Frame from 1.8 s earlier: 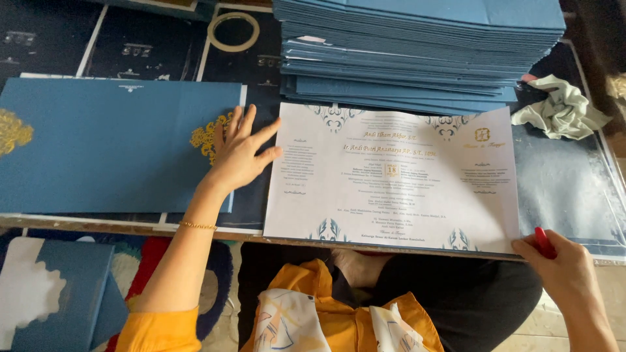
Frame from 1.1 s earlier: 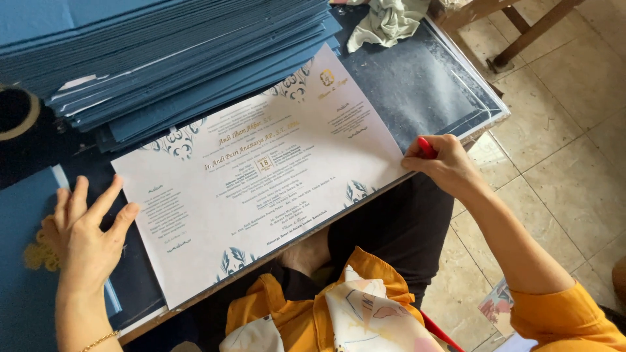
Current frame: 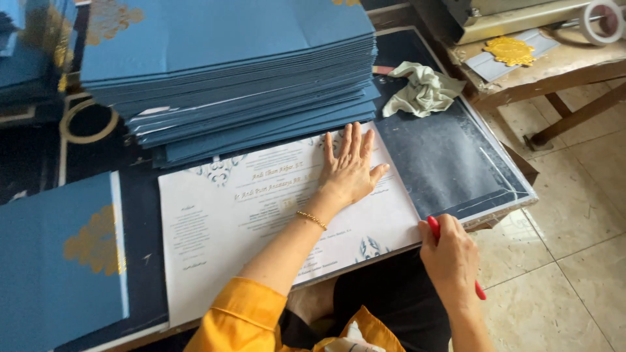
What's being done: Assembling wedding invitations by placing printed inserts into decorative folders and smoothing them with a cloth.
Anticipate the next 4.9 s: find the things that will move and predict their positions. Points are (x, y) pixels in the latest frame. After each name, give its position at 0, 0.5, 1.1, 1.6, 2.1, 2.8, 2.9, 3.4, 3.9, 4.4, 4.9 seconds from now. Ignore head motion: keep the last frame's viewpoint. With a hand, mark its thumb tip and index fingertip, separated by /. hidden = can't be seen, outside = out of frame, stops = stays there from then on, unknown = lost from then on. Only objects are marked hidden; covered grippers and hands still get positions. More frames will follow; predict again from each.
white printed invitation insert on its folder: (279, 213) (283, 215) (305, 210) (293, 217) (305, 209) (288, 218) stops
red pen: (450, 250) (447, 247) (440, 219) (440, 215) (441, 210) (416, 319) (396, 320) (368, 228) (352, 194) (396, 294) (392, 309)
left hand: (384, 165)/(368, 131) (386, 161)/(368, 128) (235, 194)/(225, 163) (365, 242)/(346, 198) (235, 227)/(220, 193) (332, 271)/(305, 221) (361, 278)/(333, 221) (355, 270)/(329, 222) (357, 273)/(330, 225) (356, 270)/(329, 223) (349, 272)/(323, 224)
right hand: (426, 225)/(436, 235) (424, 224)/(436, 235) (428, 218)/(443, 221) unknown

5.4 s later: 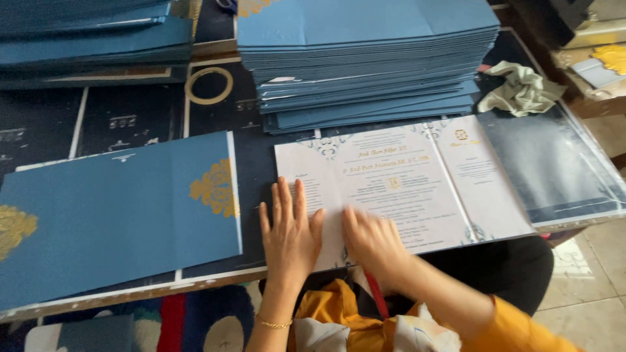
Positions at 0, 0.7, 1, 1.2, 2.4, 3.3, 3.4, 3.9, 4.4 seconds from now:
red pen: (373, 286) (366, 285) (341, 194) (370, 318) (490, 119) (448, 150) (380, 152) (499, 142) (469, 258)
pale green cloth: (520, 90) (520, 90) (520, 90) (520, 90) (520, 90) (432, 127) (374, 130) (464, 117) (430, 210)
left hand: (323, 213)/(299, 183) (321, 212)/(297, 183) (321, 211)/(297, 184) (321, 211)/(295, 179) (354, 217)/(340, 181) (348, 211)/(340, 182) (350, 210)/(342, 182) (351, 211)/(338, 176) (352, 211)/(340, 175)
right hand: (349, 229)/(346, 214) (350, 227)/(343, 216) (328, 151)/(326, 142) (348, 258)/(350, 229) (498, 121)/(489, 116) (413, 150)/(420, 134) (350, 150)/(353, 141) (470, 132)/(473, 119) (434, 258)/(424, 212)

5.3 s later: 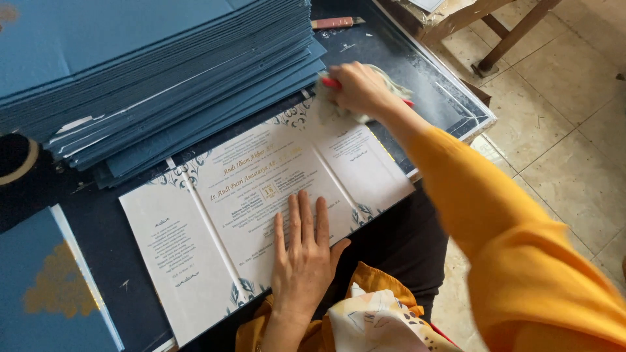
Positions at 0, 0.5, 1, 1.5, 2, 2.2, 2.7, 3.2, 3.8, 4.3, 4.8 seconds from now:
white printed invitation insert on its folder: (269, 200) (269, 200) (269, 200) (269, 200) (269, 200) (269, 200) (260, 203) (273, 217) (287, 208) (286, 185) (291, 184)
red pen: (367, 93) (434, 180) (374, 163) (321, 105) (329, 181) (275, 123) (240, 194) (243, 263) (342, 123) (408, 62) (370, 55)
pale green cloth: (362, 96) (406, 188) (356, 155) (299, 118) (305, 185) (258, 136) (225, 211) (227, 241) (318, 99) (392, 48) (387, 78)
left hand: (351, 239)/(320, 197) (350, 239)/(316, 196) (347, 239)/(314, 199) (346, 245)/(309, 202) (184, 254)/(149, 232) (182, 255)/(148, 234) (139, 270)/(99, 239) (129, 281)/(80, 245) (178, 258)/(144, 232) (161, 220)/(150, 200) (155, 220)/(126, 193)
right hand: (338, 90)/(336, 90) (401, 184)/(407, 183) (343, 162)/(341, 159) (292, 110)/(287, 107) (307, 192)/(291, 189) (244, 136)/(229, 129) (208, 218)/(200, 222) (212, 317)/(215, 307) (310, 125)/(298, 110) (384, 50)/(383, 16) (353, 75)/(362, 51)

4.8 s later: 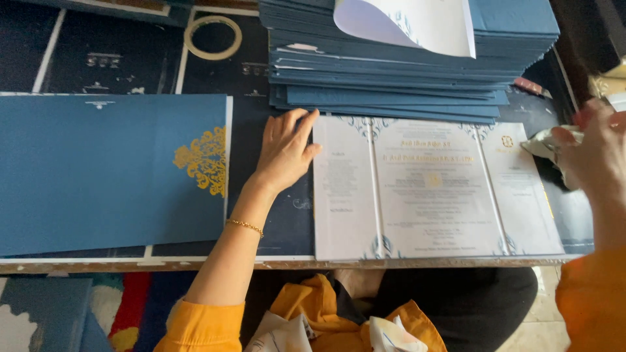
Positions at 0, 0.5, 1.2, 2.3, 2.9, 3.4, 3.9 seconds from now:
white printed invitation insert on its folder: (434, 187) (438, 188) (434, 189) (416, 174) stops
red pen: (592, 122) (373, 141) (405, 276) (606, 290) (604, 272) (588, 243) outside
pale green cloth: (558, 152) (573, 148) (573, 148) (573, 148) (573, 148) (573, 148) (574, 139)
left hand: (318, 147)/(316, 114) (303, 137)/(314, 118) (324, 146)/(327, 119) unknown
right hand: (558, 130)/(583, 115) (332, 138)/(324, 136) (353, 259)/(348, 228) (572, 253)/(585, 236) (579, 232)/(588, 225) (559, 238)/(559, 205) (594, 145)/(607, 143)

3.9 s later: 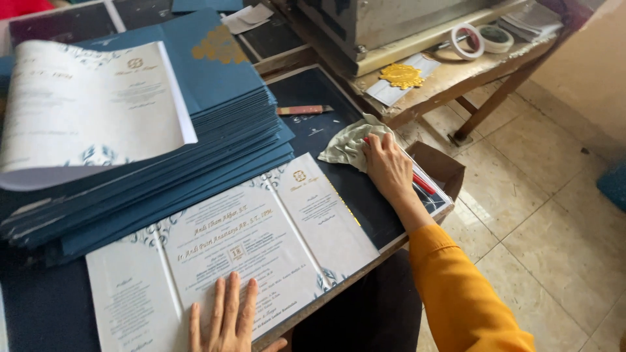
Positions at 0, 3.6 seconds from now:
white printed invitation insert on its folder: (237, 262) outside
red pen: (406, 172) (349, 151)
pale green cloth: (357, 144) (335, 152)
left hand: (293, 336)/(254, 280) outside
right hand: (363, 147)/(372, 140) (342, 157)/(337, 155)

